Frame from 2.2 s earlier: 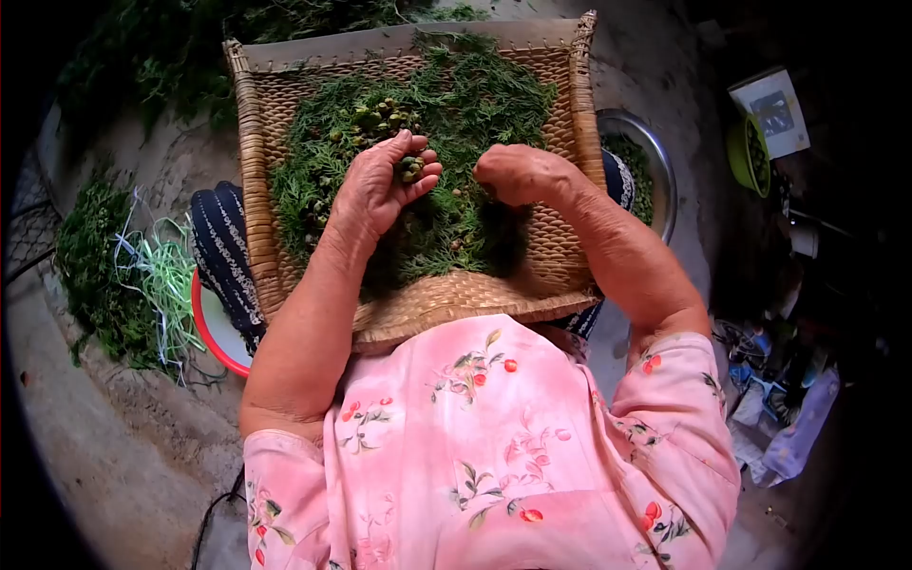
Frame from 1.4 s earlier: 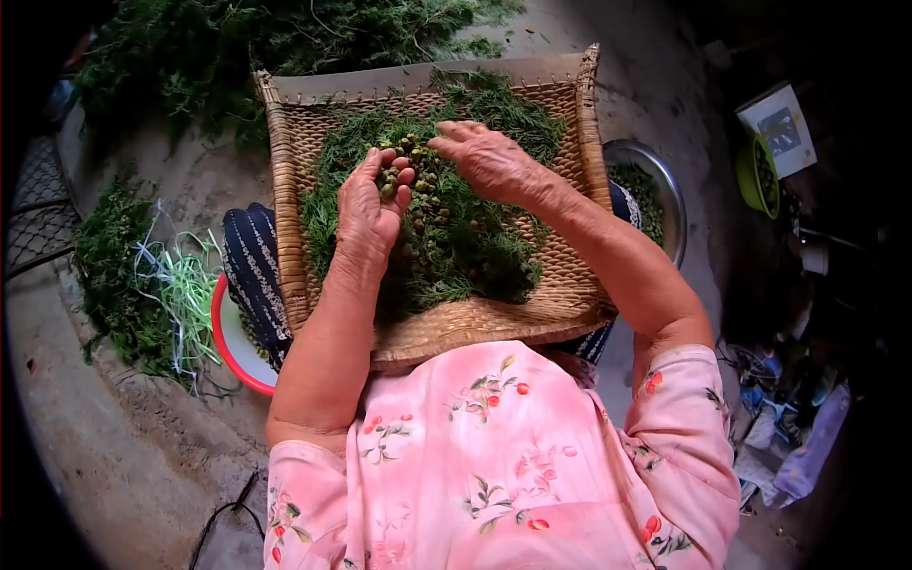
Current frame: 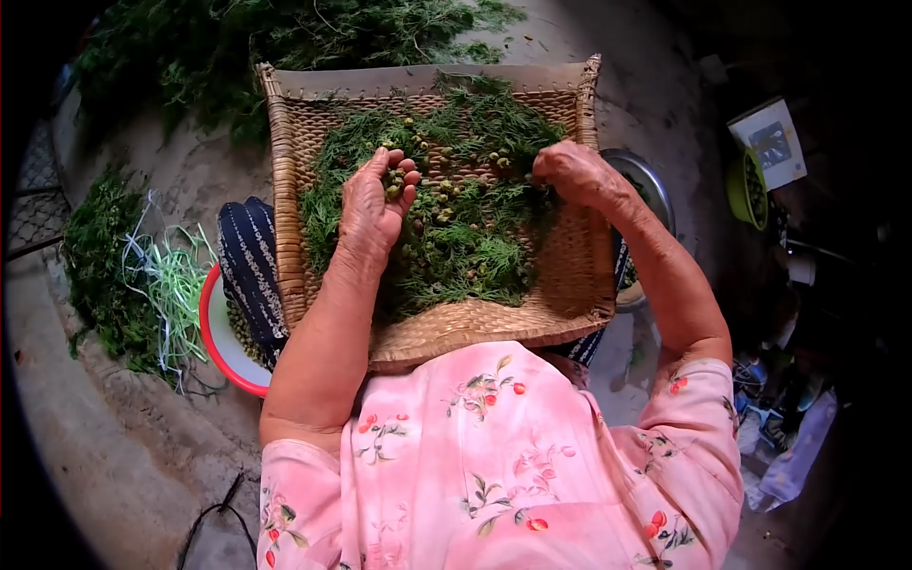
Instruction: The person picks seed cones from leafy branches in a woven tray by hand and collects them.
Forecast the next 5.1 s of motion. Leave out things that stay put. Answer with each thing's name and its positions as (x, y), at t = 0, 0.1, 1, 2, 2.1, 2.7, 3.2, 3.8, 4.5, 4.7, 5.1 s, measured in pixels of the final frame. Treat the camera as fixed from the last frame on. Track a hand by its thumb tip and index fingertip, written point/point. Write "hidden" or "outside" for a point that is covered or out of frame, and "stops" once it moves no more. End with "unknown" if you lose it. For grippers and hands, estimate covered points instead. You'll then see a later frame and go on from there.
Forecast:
handful of green seed cones: (393, 182) (401, 184) (412, 193) (432, 197) stops
left hand: (380, 148)/(397, 154) (389, 151)/(406, 157) (406, 157)/(419, 166) (427, 158)/(443, 170) (426, 161)/(443, 172) (424, 159)/(445, 171) (417, 160)/(438, 172) (413, 154)/(438, 169) (420, 159)/(439, 171) (419, 159)/(438, 171) (414, 153)/(438, 168)
right hand: (554, 176)/(542, 177) (536, 153)/(524, 150) (535, 142)/(518, 132) (513, 162)/(498, 151) (510, 160)/(496, 151) (470, 166)/(461, 153) (493, 173)/(481, 169) (453, 164)/(440, 152) (488, 153)/(489, 147) (484, 155)/(481, 151) (466, 156)/(458, 146)

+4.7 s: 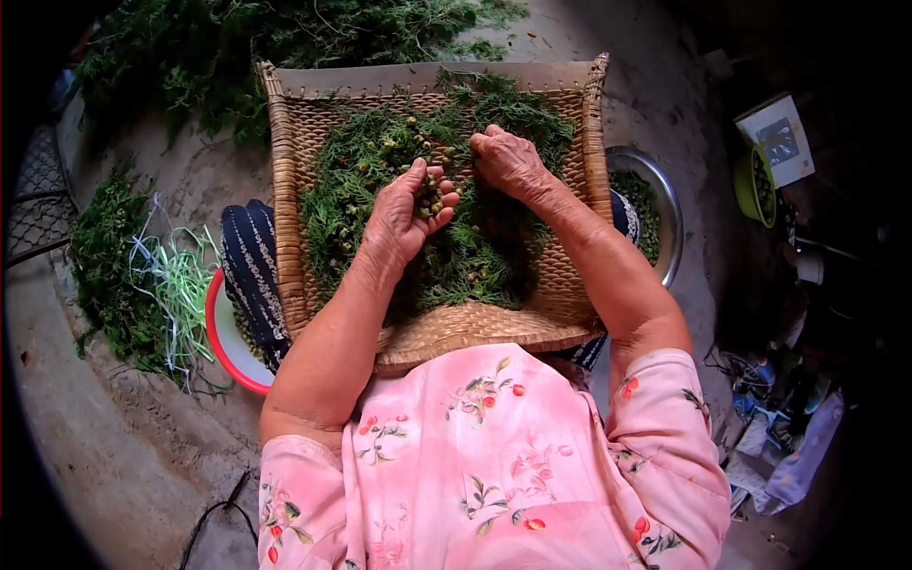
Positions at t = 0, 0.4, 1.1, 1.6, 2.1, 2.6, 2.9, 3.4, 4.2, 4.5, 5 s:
handful of green seed cones: (428, 198) (428, 196) (427, 197) (429, 196) (426, 194) (416, 191) (389, 180) stops
left hand: (419, 159)/(439, 171) (413, 153)/(438, 168) (416, 159)/(436, 169) (417, 157)/(439, 170) (411, 154)/(430, 165) (405, 155)/(419, 165) (373, 148)/(387, 153) (367, 147)/(380, 153) stops
right hand: (486, 154)/(483, 150) (464, 155)/(457, 146) (506, 152)/(500, 144) (449, 152)/(446, 149) (435, 167)/(440, 152) (426, 128)/(415, 123) (434, 139)/(424, 134) (457, 137)/(445, 127) (431, 150)/(429, 144) (438, 143)/(435, 134) (455, 108)/(453, 109)

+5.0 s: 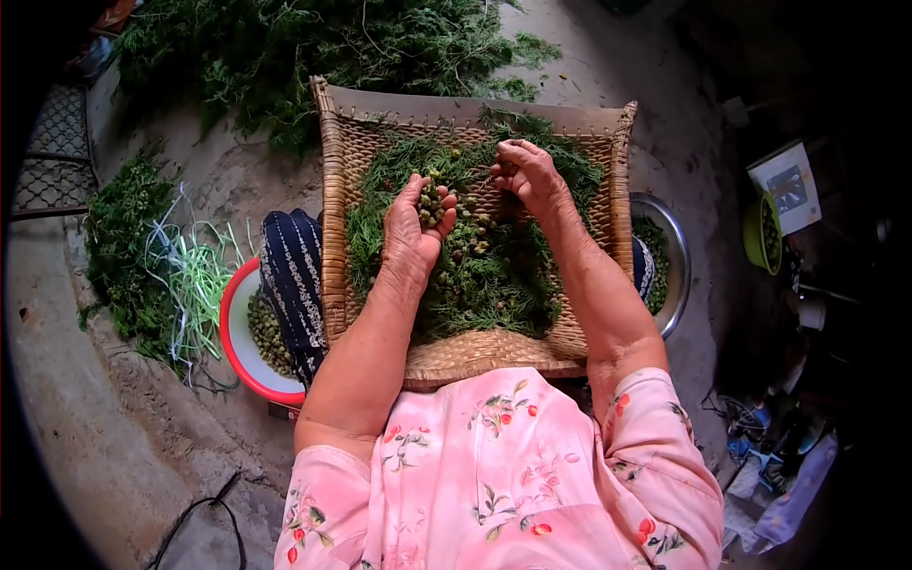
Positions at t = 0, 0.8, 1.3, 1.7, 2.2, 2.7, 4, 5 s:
handful of green seed cones: (429, 204) (431, 203) (430, 197) (420, 206) (407, 217) (394, 230) (689, 223) hidden
left hand: (413, 175)/(425, 181) (417, 174)/(428, 180) (410, 170)/(419, 172) (429, 170)/(423, 166) (453, 176)/(442, 164) (489, 217)/(471, 198) (311, 254)/(309, 252) (314, 251)/(309, 244)
right hand: (501, 148)/(498, 149) (483, 178)/(479, 175) (463, 177)/(455, 174) (431, 160)/(419, 182) (435, 168)/(424, 193) (403, 197)/(397, 228) (692, 200)/(685, 200) (481, 196)/(461, 178)

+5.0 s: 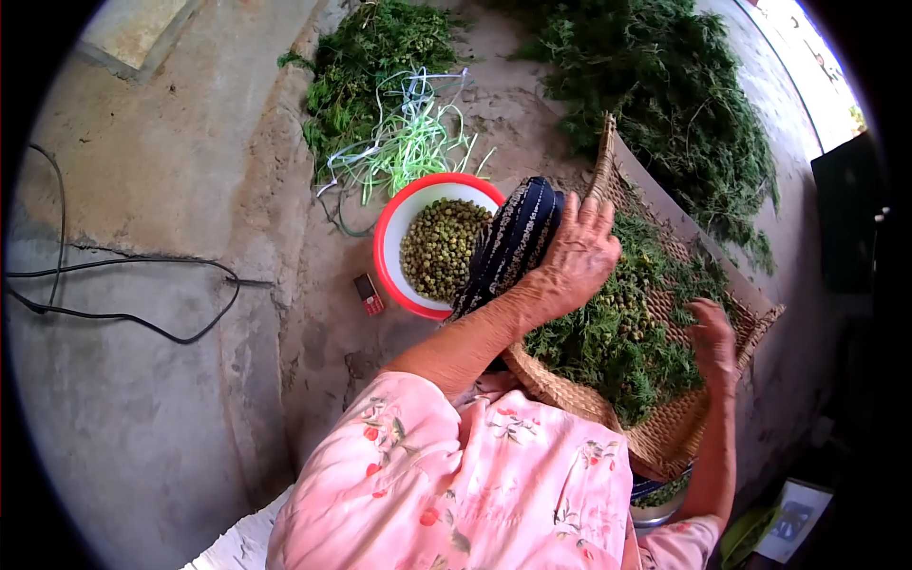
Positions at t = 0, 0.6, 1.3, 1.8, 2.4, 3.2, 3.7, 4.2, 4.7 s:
left hand: (600, 251)/(601, 243) (639, 328)/(633, 321) (634, 321)/(631, 318) (638, 320)/(633, 318) (640, 318)/(639, 318) (640, 321)/(639, 319) (644, 316)/(642, 314) (637, 356)/(632, 355) (651, 324)/(647, 313)
right hand: (694, 328)/(695, 306) (672, 338)/(678, 320) (664, 341)/(665, 330) (677, 340)/(680, 325) (679, 337)/(684, 319) (672, 339)/(673, 325) (682, 338)/(686, 324) (689, 337)/(695, 320) (742, 330)/(737, 323)

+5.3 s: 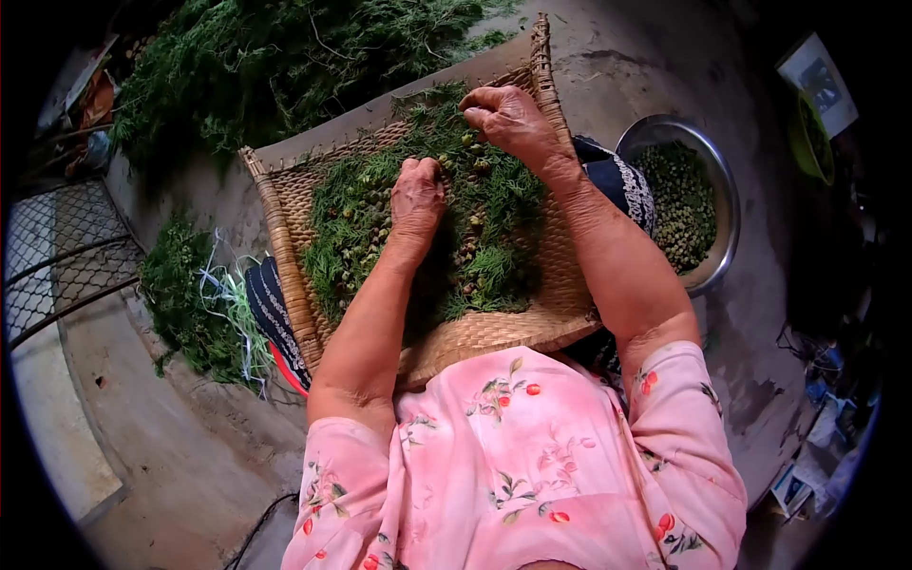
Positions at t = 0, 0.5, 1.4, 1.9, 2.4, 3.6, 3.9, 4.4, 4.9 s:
handful of green seed cones: hidden (476, 127) hidden hidden (491, 129) (502, 122) stops
left hand: (439, 179)/(434, 170) (458, 117)/(459, 107) (447, 158)/(442, 144) (449, 153)/(446, 135) (450, 144)/(446, 122) (489, 170)/(480, 164) (476, 167)/(472, 162) (499, 199)/(497, 191) (458, 146)/(459, 145)
right hand: (465, 109)/(462, 108) (482, 75)/(454, 108) (477, 95)/(465, 115) (456, 116)/(449, 129) (486, 80)/(466, 109) (492, 87)/(483, 96) stops

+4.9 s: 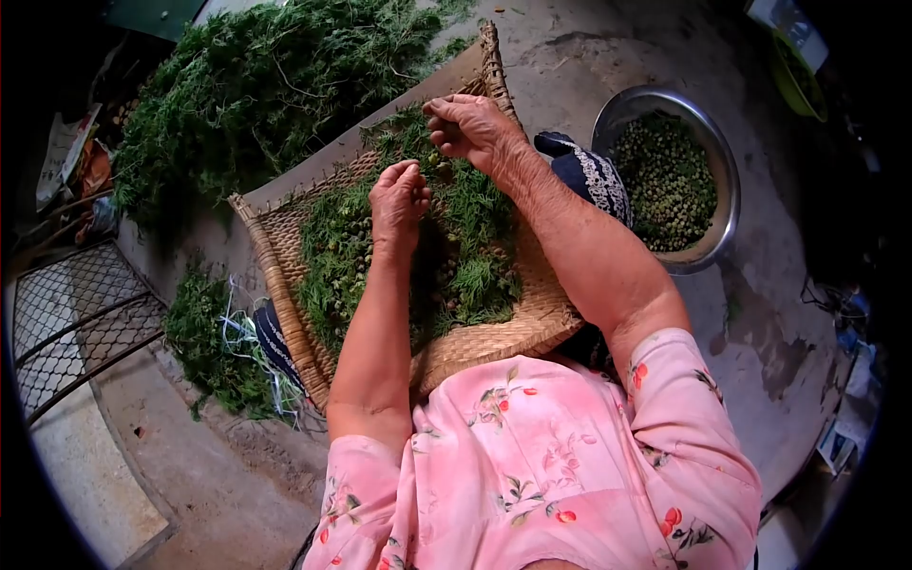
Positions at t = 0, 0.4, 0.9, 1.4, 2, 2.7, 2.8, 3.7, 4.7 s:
handful of green seed cones: (450, 131) (452, 131) (451, 128) (452, 129) (458, 131) (450, 135) (449, 134) (432, 146) (450, 128)
left hand: (416, 167)/(418, 165) (437, 159)/(430, 160) (421, 164)/(421, 163) (441, 178)/(435, 170) (391, 156)/(394, 149) (385, 159)/(402, 155) (434, 203)/(435, 200) (428, 144)/(419, 121) (405, 231)/(398, 222)
right hand: (433, 99)/(426, 109) (434, 100)/(427, 109) (434, 98)/(427, 107) (434, 98)/(427, 107) (447, 95)/(433, 113) (438, 91)/(422, 117) (436, 93)/(422, 117) (421, 97)/(408, 129) (436, 83)/(423, 109)

